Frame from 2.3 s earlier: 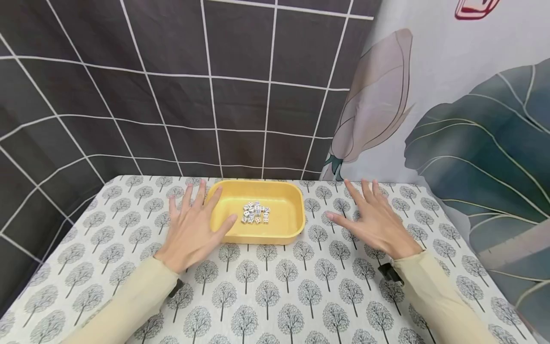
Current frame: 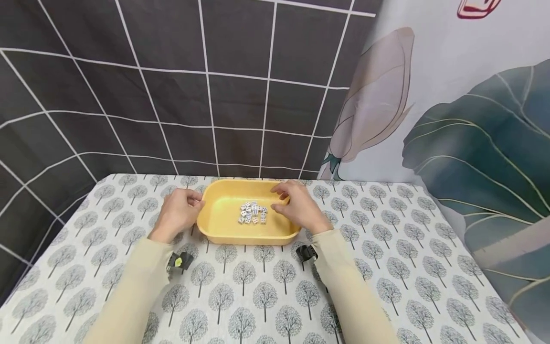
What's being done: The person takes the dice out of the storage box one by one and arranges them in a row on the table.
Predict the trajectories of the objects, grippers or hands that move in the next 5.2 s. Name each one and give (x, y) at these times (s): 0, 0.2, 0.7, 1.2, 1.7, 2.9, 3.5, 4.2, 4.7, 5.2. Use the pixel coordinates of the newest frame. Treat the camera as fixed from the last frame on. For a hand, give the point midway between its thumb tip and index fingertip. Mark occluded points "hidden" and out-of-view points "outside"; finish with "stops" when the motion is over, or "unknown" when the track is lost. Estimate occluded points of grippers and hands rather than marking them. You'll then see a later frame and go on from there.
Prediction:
small white die: (265, 210) (265, 210) (265, 210) (265, 210) (265, 211) (270, 205) (283, 200) (313, 196) (316, 201) (311, 213)
right hand: (274, 200) (272, 202) (271, 207) (272, 211) (271, 214) (274, 208) (287, 203) (317, 198) (319, 204) (316, 216)

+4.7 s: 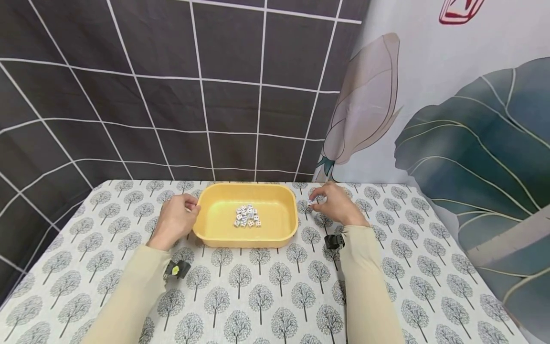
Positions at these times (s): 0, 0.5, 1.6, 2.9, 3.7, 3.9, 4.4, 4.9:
small white die: (310, 203) (306, 214) stops
right hand: (314, 205) (311, 217) (310, 217) (280, 203) (264, 219) (265, 226) (267, 229) (264, 225)

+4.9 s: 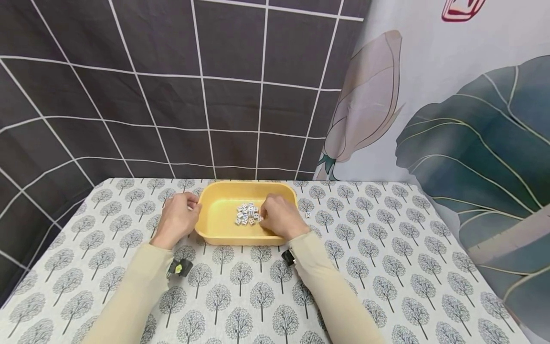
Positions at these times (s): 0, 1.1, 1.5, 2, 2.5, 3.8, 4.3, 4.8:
small white die: (260, 219) (274, 207) (281, 202) (296, 199) (309, 200) (315, 212) stops
right hand: (265, 224) (276, 211) (283, 207) (298, 203) (312, 203) (318, 215) (316, 217) (317, 212)

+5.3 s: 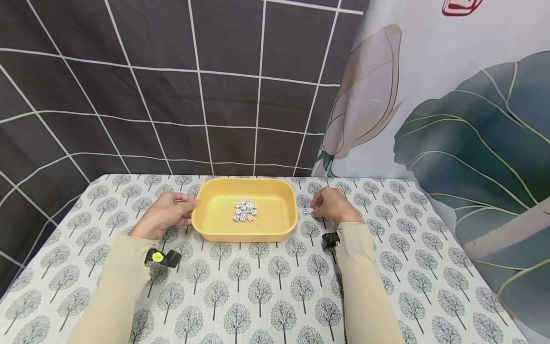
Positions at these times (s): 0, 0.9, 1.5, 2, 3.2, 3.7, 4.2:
right hand: (315, 213) (311, 199) (297, 193) (282, 197) (259, 214) stops

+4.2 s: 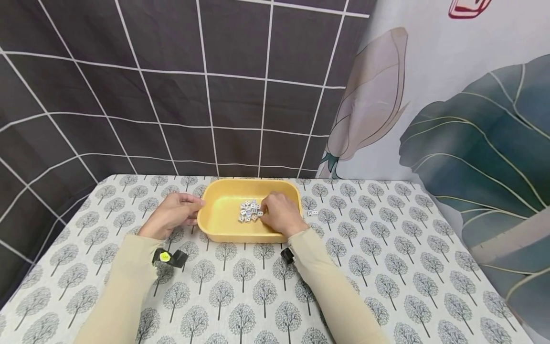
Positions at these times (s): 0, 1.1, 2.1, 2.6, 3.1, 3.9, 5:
small white die: (260, 213) (267, 208) (291, 197) (306, 195) (317, 196) (323, 209) (319, 211)
right hand: (266, 218) (270, 213) (295, 201) (310, 198) (321, 200) (326, 212) (324, 211)

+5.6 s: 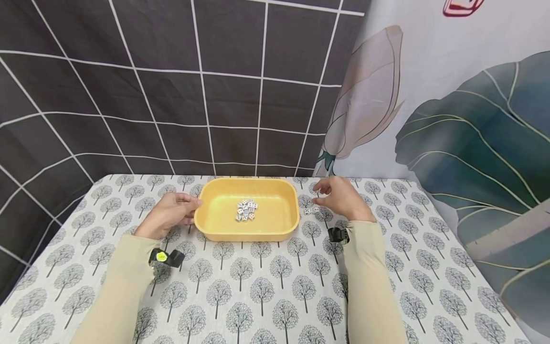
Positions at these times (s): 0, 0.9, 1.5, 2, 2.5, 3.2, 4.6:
small white die: (254, 206) (254, 206) (254, 206) (254, 206) (254, 206) (256, 212) (267, 203)
right hand: (317, 197) (291, 195) (274, 200) (262, 206) (260, 211) (261, 214) (271, 207)

